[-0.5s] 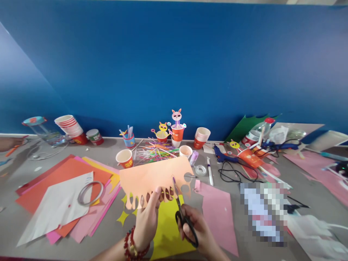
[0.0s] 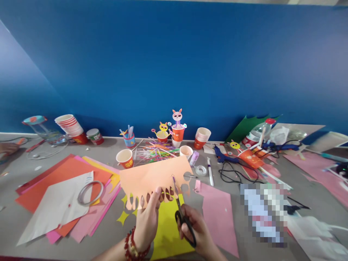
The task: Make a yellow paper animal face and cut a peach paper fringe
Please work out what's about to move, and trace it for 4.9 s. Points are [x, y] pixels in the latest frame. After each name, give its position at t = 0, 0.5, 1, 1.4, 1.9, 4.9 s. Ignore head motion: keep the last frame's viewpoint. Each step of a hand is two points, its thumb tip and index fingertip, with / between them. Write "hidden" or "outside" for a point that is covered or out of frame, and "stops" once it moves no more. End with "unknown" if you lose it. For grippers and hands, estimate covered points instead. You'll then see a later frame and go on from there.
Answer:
peach paper sheet with cutouts: [156, 180] [156, 180] [156, 181] [156, 182] [156, 183] [173, 214]
black-handled scissors: [180, 212] [179, 212] [180, 211] [180, 212] [180, 212] [194, 221]
right hand: [183, 225]/[185, 226] [183, 227]/[182, 227] [183, 226]/[183, 229] [182, 225]/[183, 230] [183, 226]/[183, 228] [190, 224]/[181, 215]

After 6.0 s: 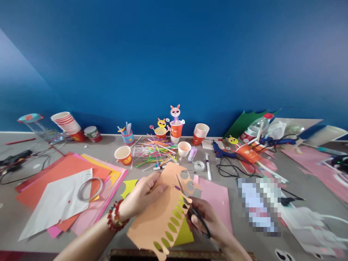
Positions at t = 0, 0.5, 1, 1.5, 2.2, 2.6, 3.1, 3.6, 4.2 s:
peach paper sheet with cutouts: [162, 210] [161, 210] [161, 210] [160, 210] [159, 210] [158, 211] [157, 211] [155, 210] [153, 209]
right hand: [192, 218]/[187, 218] [190, 216]/[186, 217] [190, 216]/[188, 217] [190, 218]/[191, 218] [191, 221]/[195, 220] [190, 222]/[197, 220] [187, 224]/[199, 220] stops

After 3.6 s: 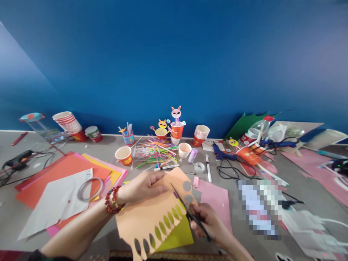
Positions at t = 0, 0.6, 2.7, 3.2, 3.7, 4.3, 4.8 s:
peach paper sheet with cutouts: [156, 211] [153, 210] [162, 179] [162, 178] [163, 174] [162, 173] [165, 173]
black-handled scissors: [189, 214] [189, 214] [185, 206] [184, 206] [182, 206] [185, 211] [184, 213]
left hand: [168, 188]/[171, 185] [167, 188]/[169, 187] [154, 192]/[158, 186] [153, 186]/[159, 183] [160, 181]/[156, 191] [162, 181]/[157, 193] [165, 182]/[160, 187]
right hand: [187, 225]/[199, 222] [187, 223]/[200, 222] [186, 215]/[183, 212] [184, 214]/[185, 219] [180, 212]/[178, 212] [189, 218]/[186, 225] [186, 222]/[186, 229]

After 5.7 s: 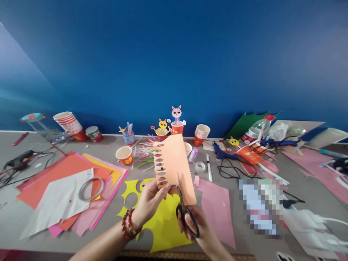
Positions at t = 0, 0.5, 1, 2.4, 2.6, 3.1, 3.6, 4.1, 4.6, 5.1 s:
peach paper sheet with cutouts: [175, 165] [183, 166] [181, 166] [189, 171] [189, 171] [189, 172] [188, 172] [194, 175] [196, 176] [197, 179]
black-handled scissors: [183, 205] [185, 210] [185, 209] [186, 213] stops
right hand: [184, 212]/[180, 218] [189, 219]/[186, 224] [187, 218]/[186, 223] [188, 226]/[193, 225] [187, 226]/[191, 226] [189, 226]/[191, 227] [190, 223]/[191, 226] [187, 223]/[192, 224] [186, 224]/[192, 224] [184, 224]/[193, 224]

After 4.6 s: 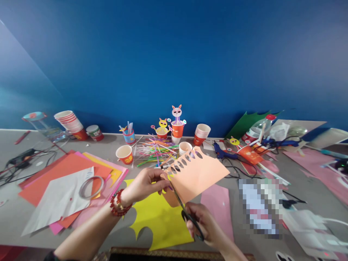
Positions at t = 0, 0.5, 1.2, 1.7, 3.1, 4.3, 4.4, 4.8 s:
peach paper sheet with cutouts: [195, 175] [197, 178] [196, 178] [198, 179] [195, 178] [194, 183] [192, 182] [191, 182]
left hand: [171, 182]/[172, 187] [172, 182]/[170, 187] [172, 181]/[171, 187] [168, 185]/[169, 189] [168, 188]/[165, 192] [167, 186]/[163, 192] [167, 186]/[165, 184] [167, 183]/[171, 184]
right hand: [185, 222]/[191, 222] [183, 222]/[192, 223] [182, 222]/[193, 222] [181, 220]/[187, 221] [186, 218]/[182, 223] [183, 215]/[182, 221] [183, 215]/[183, 222] [180, 217]/[181, 222]

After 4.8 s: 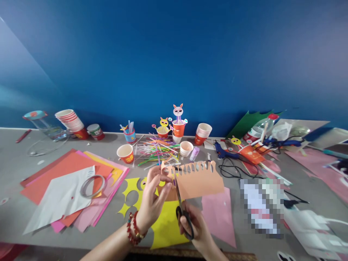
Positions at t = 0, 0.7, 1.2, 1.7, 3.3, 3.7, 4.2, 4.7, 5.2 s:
peach paper sheet with cutouts: [193, 181] [198, 188] [198, 188] [198, 188] [192, 189] [192, 188] [191, 188] [190, 186] [189, 186]
left hand: [169, 183]/[172, 184] [173, 184]/[172, 189] stops

